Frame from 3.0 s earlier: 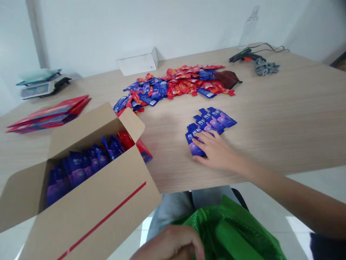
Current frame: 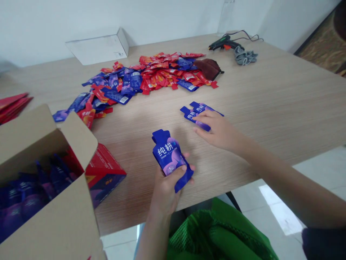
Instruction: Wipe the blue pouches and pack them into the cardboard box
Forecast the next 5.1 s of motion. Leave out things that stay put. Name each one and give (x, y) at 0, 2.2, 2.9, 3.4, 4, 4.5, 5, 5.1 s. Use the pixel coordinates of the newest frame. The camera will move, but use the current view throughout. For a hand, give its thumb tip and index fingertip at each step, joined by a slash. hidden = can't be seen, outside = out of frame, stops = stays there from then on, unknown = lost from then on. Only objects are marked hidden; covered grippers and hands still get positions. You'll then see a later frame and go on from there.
stack of blue pouches: (172, 160) (183, 155) (255, 149) (175, 148) (79, 156) (74, 167) hidden hidden
left hand: (188, 165)/(179, 152) (207, 165)/(184, 148) unknown
right hand: (195, 132)/(192, 128) (201, 171)/(190, 149) (231, 157)/(234, 145) (152, 165)/(139, 113) (48, 174)/(51, 140) (66, 181)/(71, 141) (66, 142)/(79, 139) (75, 144)/(91, 141)

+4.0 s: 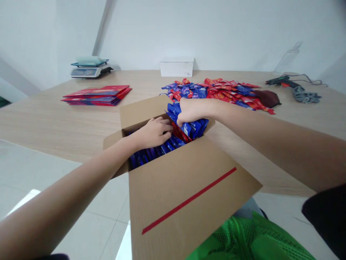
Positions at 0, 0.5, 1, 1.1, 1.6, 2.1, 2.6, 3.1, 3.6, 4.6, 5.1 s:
stack of blue pouches: (189, 123) (176, 130) hidden hidden hidden hidden hidden hidden hidden hidden hidden
red cardboard box: (165, 152) (165, 152) (165, 152) (165, 152) (165, 152) (165, 152) (165, 152) (174, 148) (243, 143) (238, 143) (233, 145)
right hand: (177, 126)/(176, 111) (175, 136)/(176, 116) (194, 113)/(191, 115) (196, 116)/(195, 118) (192, 121)/(192, 124) (193, 123)/(190, 128) (188, 116)/(184, 106) (209, 121)/(205, 109) (280, 162)/(261, 130) (253, 167)/(250, 142) (260, 165)/(253, 143)

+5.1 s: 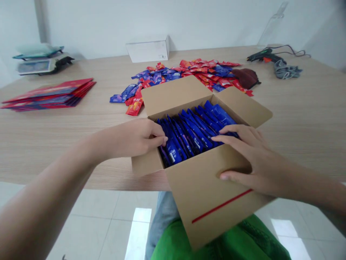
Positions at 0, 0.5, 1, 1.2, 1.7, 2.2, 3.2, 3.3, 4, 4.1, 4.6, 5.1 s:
right hand: (220, 167)/(213, 141) (219, 153)/(209, 155) (182, 148)/(182, 151) (183, 148)/(179, 150) (190, 145)/(176, 144) (195, 142)/(182, 142) (225, 155)/(211, 154) (225, 155)/(212, 155) (224, 155)/(213, 155) (224, 154)/(213, 154) (234, 153)/(221, 153) (237, 152)/(223, 153)

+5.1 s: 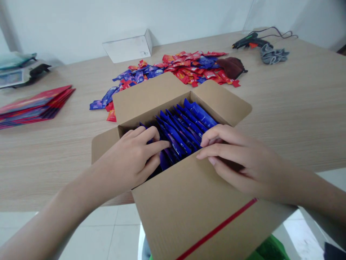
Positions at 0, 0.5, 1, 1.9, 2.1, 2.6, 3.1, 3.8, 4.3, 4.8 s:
left hand: (162, 152)/(170, 149) (162, 153)/(180, 147) (166, 155)/(178, 153) (181, 155)/(177, 157) (182, 148)/(180, 146) (171, 142)/(180, 146) (171, 138)/(190, 133) (177, 133)/(193, 131) (181, 132)/(197, 126) (179, 136)/(192, 140)
right hand: (213, 159)/(198, 161) (224, 161)/(208, 162) (221, 160)/(206, 163) (228, 151)/(212, 157) (224, 122)/(208, 131) (187, 135)/(181, 120) (201, 129)/(185, 110) (200, 132)/(185, 109) (199, 138)/(184, 110) (205, 134)/(191, 104)

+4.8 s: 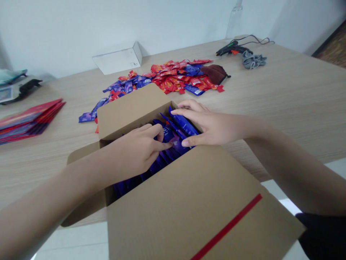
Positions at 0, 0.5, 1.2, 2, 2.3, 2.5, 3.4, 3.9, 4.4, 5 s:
left hand: (159, 147)/(175, 150) (166, 142)/(181, 141) (167, 139)/(181, 137) (171, 137)/(183, 133) unknown
right hand: (183, 144)/(171, 115) (181, 145)/(172, 125) (192, 134)/(182, 123) (199, 128)/(188, 126) (197, 127)/(188, 129) (197, 127)/(187, 129) (150, 147)/(162, 141) (154, 148)/(162, 146) (221, 101)/(208, 102) (202, 136)/(180, 125)

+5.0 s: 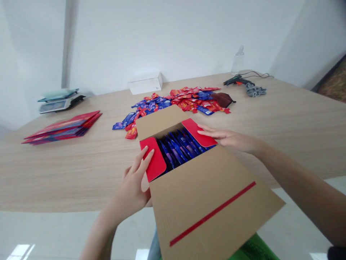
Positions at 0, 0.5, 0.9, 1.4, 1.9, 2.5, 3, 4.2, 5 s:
left hand: (155, 182)/(154, 150) (158, 171)/(158, 157) (154, 157)/(142, 146) (155, 139)/(149, 131) (122, 128)/(133, 130) (136, 130)/(142, 119) (147, 151)/(149, 151) (164, 156)/(173, 148) (124, 161)/(130, 155)
right hand: (214, 142)/(198, 133) (208, 146)/(196, 139) (195, 138)/(195, 123) (196, 139)/(191, 128) (212, 146)/(205, 138) (227, 162)/(204, 154) (209, 145)/(207, 137) unknown

